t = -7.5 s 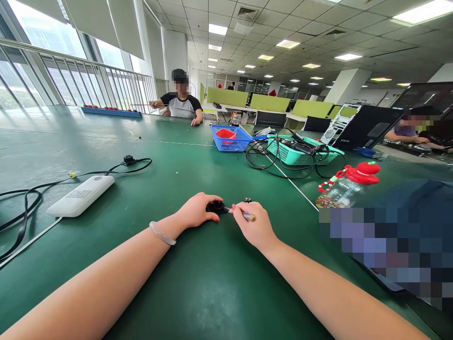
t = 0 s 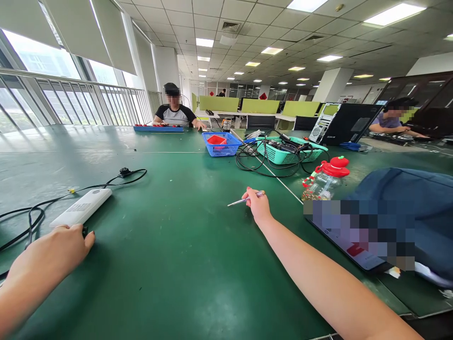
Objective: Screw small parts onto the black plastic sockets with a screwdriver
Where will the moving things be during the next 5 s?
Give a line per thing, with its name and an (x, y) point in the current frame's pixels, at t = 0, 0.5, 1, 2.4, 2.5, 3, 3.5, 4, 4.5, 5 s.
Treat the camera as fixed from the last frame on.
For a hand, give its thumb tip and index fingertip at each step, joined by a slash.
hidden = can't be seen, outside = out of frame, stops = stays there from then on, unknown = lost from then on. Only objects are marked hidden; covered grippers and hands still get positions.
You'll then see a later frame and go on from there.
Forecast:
small silver screwdriver: (246, 199) (246, 200) (245, 200) (219, 230) (219, 230) (216, 233) (230, 209) (228, 207) (223, 221) (227, 213)
black plastic socket: hidden hidden (94, 235) (205, 210) (205, 211) (204, 210) (205, 210) (206, 212) stops
right hand: (246, 188)/(244, 199) (246, 187)/(244, 200) (245, 187)/(243, 201) (210, 228)/(214, 234) (211, 228)/(215, 233) (208, 234)/(217, 237) (225, 206)/(224, 215) (222, 197)/(221, 210) (214, 215)/(219, 230) (221, 207)/(217, 217)

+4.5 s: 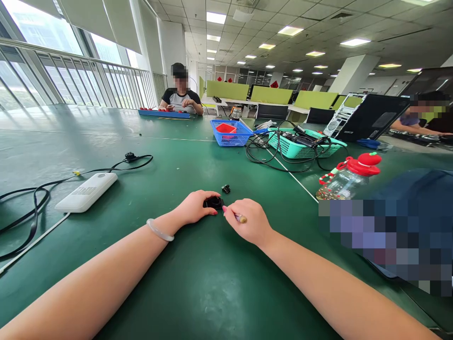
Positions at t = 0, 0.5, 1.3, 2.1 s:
small silver screwdriver: (234, 214) (239, 206) (243, 192) (243, 192)
left hand: (216, 211)/(220, 196) (217, 211)/(221, 197) (200, 199)/(205, 196) (214, 204)/(219, 190)
right hand: (225, 208)/(229, 223) (234, 200)/(228, 210) (241, 190)/(236, 191) (245, 187)/(236, 193)

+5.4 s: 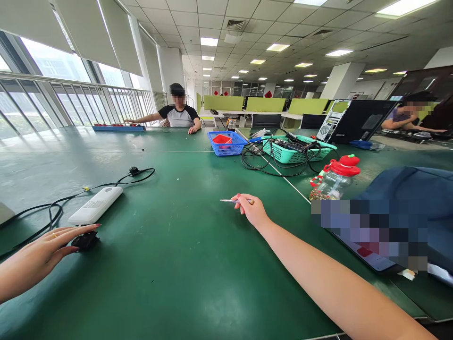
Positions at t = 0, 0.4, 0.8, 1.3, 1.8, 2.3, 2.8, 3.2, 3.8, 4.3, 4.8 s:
small silver screwdriver: (238, 201) (237, 201) (237, 198) (225, 218) (220, 224) (218, 230) (218, 226) (220, 224) (222, 220) (228, 212) (232, 206)
black plastic socket: (86, 241) (91, 238) (191, 201) (203, 202) (206, 205) (207, 206) stops
left hand: (77, 240)/(95, 226) (96, 232)/(105, 223) (191, 206)/(198, 196) (206, 208)/(208, 193) (207, 209)/(212, 197) (208, 208)/(212, 200) (208, 209)/(214, 200) (208, 209)/(215, 199) (208, 210)/(212, 190) (209, 210)/(212, 187) (210, 212)/(214, 199)
right hand: (237, 194)/(231, 201) (236, 194)/(230, 201) (234, 198)/(230, 199) (221, 220)/(219, 222) (215, 226)/(215, 228) (214, 228)/(217, 231) (213, 225)/(217, 228) (214, 223)/(217, 227) (217, 220)/(218, 224) (222, 211)/(220, 214) (226, 203)/(226, 209)

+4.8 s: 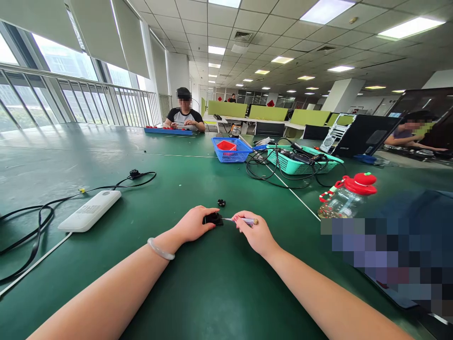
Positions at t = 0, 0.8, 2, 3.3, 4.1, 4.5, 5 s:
small silver screwdriver: (240, 220) (235, 235) (238, 223) (234, 212) (230, 215) (228, 223) (235, 219)
black plastic socket: (213, 219) (213, 219) (213, 217) (214, 212) (205, 208) (206, 214) (208, 215)
small black and metal insert: (222, 202) (222, 202) (222, 202) (222, 202) (215, 204) (209, 209) hidden
left hand: (214, 224)/(219, 209) (215, 226)/(219, 209) (215, 220)/(220, 210) (218, 215)/(217, 206) (205, 211)/(208, 209) (207, 216)/(213, 204) (213, 218)/(216, 213)
right hand: (234, 217)/(233, 224) (229, 231)/(226, 237) (233, 221)/(229, 225) (231, 216)/(226, 209) (228, 221)/(222, 214) (227, 227)/(219, 221) (234, 220)/(227, 217)

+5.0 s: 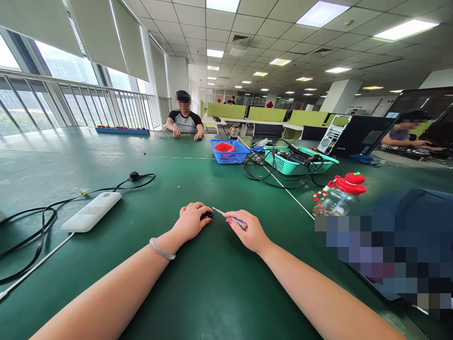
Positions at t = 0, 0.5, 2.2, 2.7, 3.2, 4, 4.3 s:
small silver screwdriver: (231, 218) (230, 220) (230, 222) (229, 222) (229, 223) (230, 224) (242, 231)
black plastic socket: (206, 215) (197, 227) hidden hidden hidden hidden hidden
black plastic socket: hidden hidden (73, 262) (73, 262) (77, 265) (162, 229) (213, 218)
left hand: (210, 217)/(213, 213) (199, 230)/(203, 226) unknown
right hand: (230, 220)/(223, 217) (229, 222)/(222, 220) (228, 225)/(221, 223) (228, 225)/(221, 223) (228, 225)/(220, 223) (227, 227)/(222, 225) (233, 228)/(234, 234)

